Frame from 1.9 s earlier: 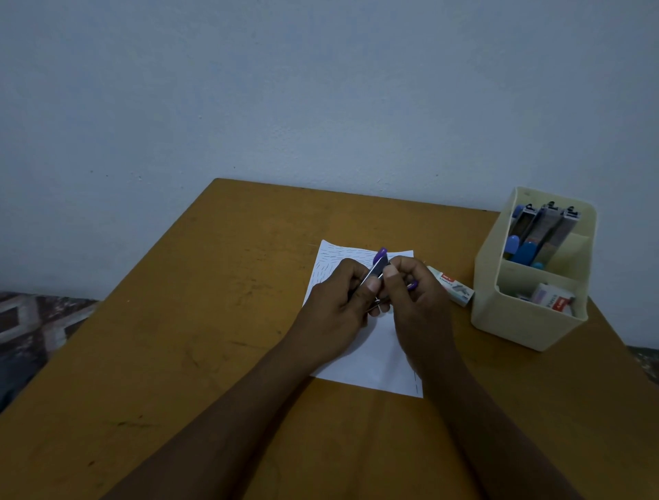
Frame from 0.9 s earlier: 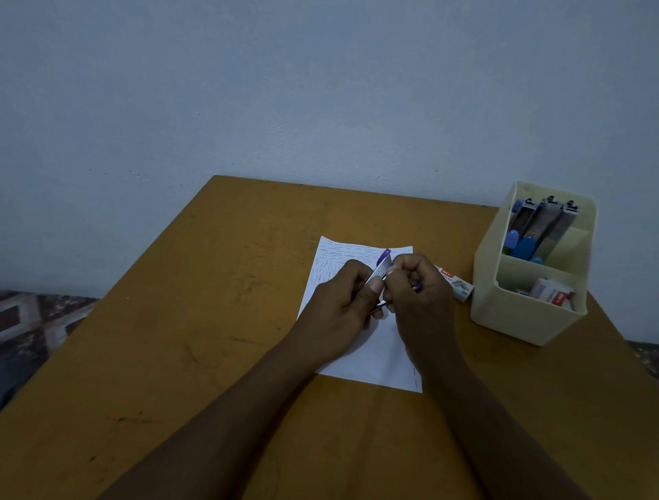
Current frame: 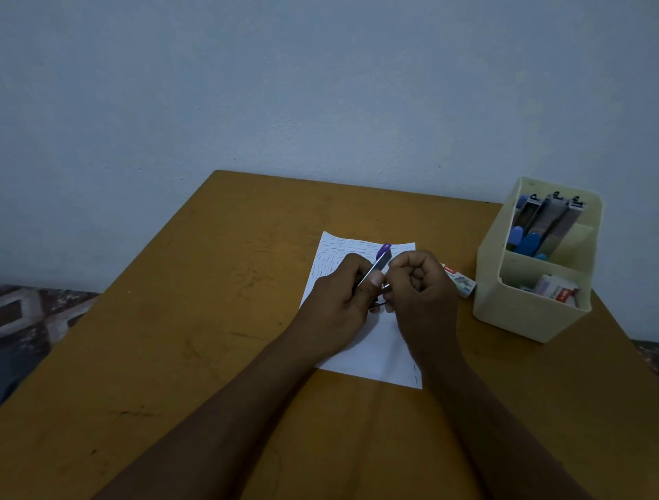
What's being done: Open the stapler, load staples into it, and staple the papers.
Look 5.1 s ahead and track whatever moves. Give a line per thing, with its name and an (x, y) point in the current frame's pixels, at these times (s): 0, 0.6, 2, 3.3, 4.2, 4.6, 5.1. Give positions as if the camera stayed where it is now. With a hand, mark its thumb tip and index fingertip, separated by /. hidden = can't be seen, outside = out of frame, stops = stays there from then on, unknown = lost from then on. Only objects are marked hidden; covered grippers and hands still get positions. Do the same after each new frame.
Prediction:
purple and metal stapler: (374, 273) (349, 273) (365, 307) (369, 301) (378, 298) (383, 292) (368, 309)
left hand: (379, 272)/(377, 284) (336, 238)/(339, 241) (379, 306)/(395, 266) (378, 294)/(380, 290) (373, 291)/(379, 283) (379, 295)/(378, 293) (379, 308)/(372, 309)
right hand: (394, 268)/(390, 269) (394, 269)/(403, 253) (401, 259)/(395, 248) (401, 260)/(401, 249) (401, 259)/(400, 249) (401, 263)/(396, 255) (414, 265)/(411, 258)

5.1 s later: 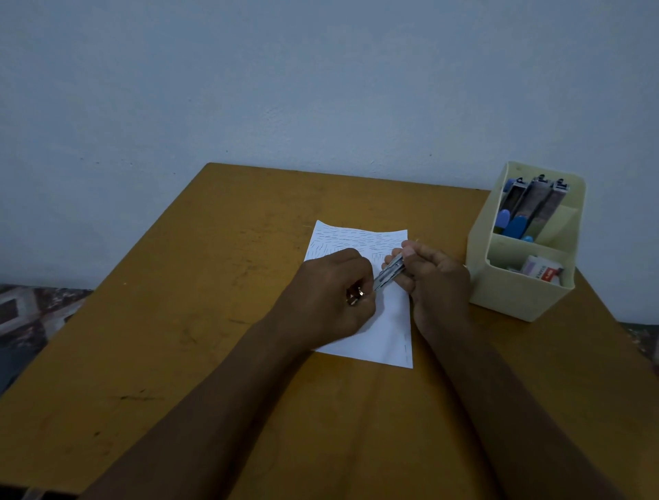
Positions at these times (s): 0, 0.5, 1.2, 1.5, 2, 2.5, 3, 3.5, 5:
purple and metal stapler: (360, 293) (364, 292) (363, 293) (358, 299) (354, 314) (350, 317) stops
small leftover staple piece: hidden hidden hidden hidden hidden (349, 264) (353, 258) (622, 365) hidden
left hand: (371, 292)/(364, 292) (362, 284)/(377, 275) (368, 290)/(374, 278) (370, 292)/(370, 289) (365, 287)/(359, 288) (333, 255)/(335, 259) (337, 252)/(339, 250) (601, 348)/(615, 341) outside
right hand: (405, 250)/(402, 244) (387, 240)/(389, 230) (387, 241)/(387, 228) (383, 243)/(384, 228) (380, 247)/(379, 239) (372, 265)/(374, 261) (388, 264)/(386, 264) outside/(656, 395) outside

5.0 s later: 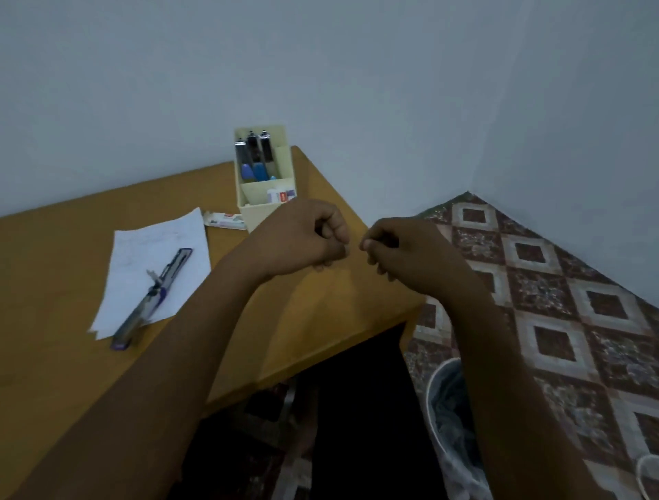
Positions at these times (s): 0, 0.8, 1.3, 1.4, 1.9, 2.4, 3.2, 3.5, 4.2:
small white and red staple box: (226, 221) (198, 219) (155, 215) (156, 212) (142, 228) (126, 232) (121, 234) (147, 223) (93, 219)
left hand: (346, 249)/(346, 245) (120, 247)/(121, 247) (134, 228)/(127, 216) (135, 227)/(128, 218) (136, 226)/(131, 216) (120, 239)/(125, 230) (123, 232)/(118, 232) (103, 229)/(102, 217) (131, 242)/(130, 238)
right hand: (367, 239)/(364, 249) (216, 239)/(214, 222) (170, 227)/(164, 197) (173, 222)/(167, 192) (165, 242)/(153, 215) (161, 246)/(157, 223) (167, 249)/(154, 223) (193, 230)/(191, 209) (145, 250)/(147, 237)

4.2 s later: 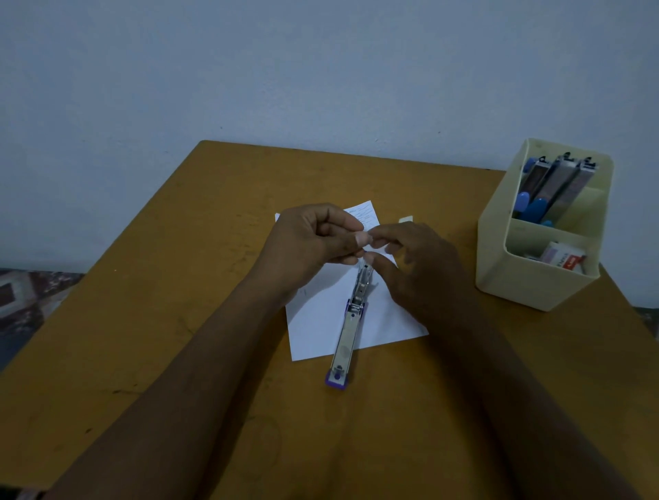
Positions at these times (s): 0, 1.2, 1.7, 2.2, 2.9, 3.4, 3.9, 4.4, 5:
purple and metal stapler: (355, 308) (352, 316) (335, 290) (344, 274) (342, 274) (340, 275) (342, 274) (342, 274) (353, 276)
strip of staples: hidden (369, 258) (379, 259) (362, 271) (359, 273) (360, 273) (359, 275) hidden hidden
left hand: (362, 239)/(359, 231) (368, 305)/(370, 289) (341, 279)/(351, 271) (343, 264)/(349, 248) (343, 265)/(348, 250) (343, 265)/(349, 251) (344, 265)/(350, 251) (343, 265)/(349, 250) (352, 266)/(359, 257)
right hand: (366, 252)/(369, 233) (374, 259)/(372, 251) (381, 263)/(379, 255) (362, 272)/(361, 264) (362, 277)/(364, 269) (365, 280)/(368, 272) (363, 284)/(365, 263) (368, 290)/(371, 282) (377, 288)/(382, 278)

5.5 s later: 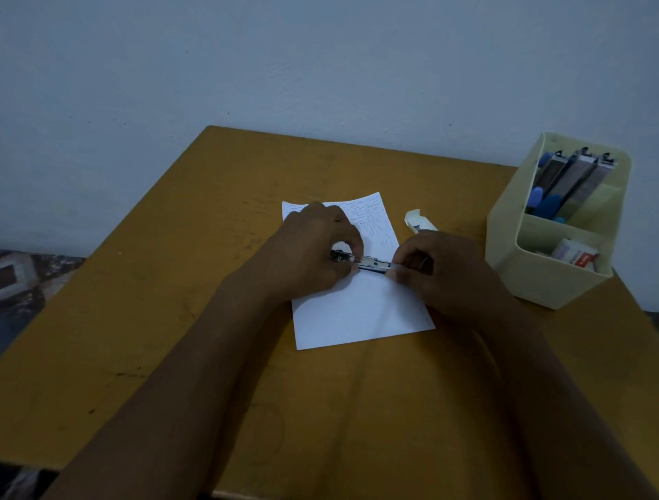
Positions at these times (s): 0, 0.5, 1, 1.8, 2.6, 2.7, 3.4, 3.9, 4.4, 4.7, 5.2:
purple and metal stapler: (350, 260) (357, 248) (370, 240) (337, 216) (323, 213) (321, 213) (287, 201) (297, 211) (308, 214) (304, 216) (300, 222)
white paper with rows of staples: (352, 278) (352, 278) (352, 278) (354, 271) (354, 271) (358, 269) (396, 211) (386, 221) (383, 220) stops
left hand: (354, 264)/(363, 251) (347, 246)/(339, 225) (374, 248)/(372, 225) (342, 231)/(338, 225) (335, 222)/(332, 215) (331, 221)/(329, 212) (302, 211)/(299, 204) (324, 228)/(315, 219) (341, 237)/(299, 230) (349, 236)/(309, 207) (323, 184)/(313, 240)
right hand: (387, 270)/(393, 265) (406, 230)/(417, 226) (391, 240)/(399, 223) (366, 257)/(399, 243) (378, 250)/(402, 261) (386, 249)/(405, 260) (443, 213)/(442, 204) (429, 216)/(430, 207) (426, 215)/(426, 206) (420, 218)/(418, 207) (420, 218)/(418, 207)

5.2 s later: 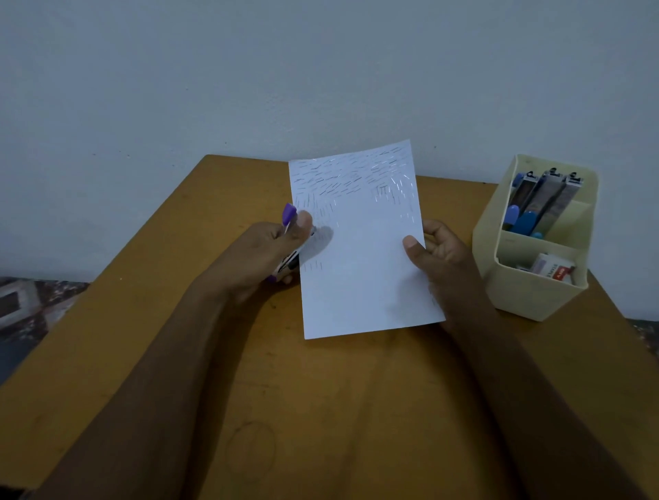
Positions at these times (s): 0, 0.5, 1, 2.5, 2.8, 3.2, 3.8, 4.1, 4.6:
purple and metal stapler: (290, 244) (298, 262) (328, 253) (335, 265) (331, 271) (332, 263) (334, 264) (332, 270) (329, 264)
white paper with rows of staples: (364, 241) (364, 241) (361, 238) (357, 253) stops
left hand: (309, 209)/(303, 261) (335, 244)/(313, 270) (342, 253)/(342, 250) (347, 272)/(335, 230) (340, 277)/(335, 239) (346, 270)/(340, 238) (348, 270)/(337, 227) (347, 277)/(342, 235) (344, 272)/(338, 234)
right hand: (405, 237)/(403, 227) (405, 236)/(403, 225) (404, 237)/(397, 225) (397, 249)/(388, 231) stops

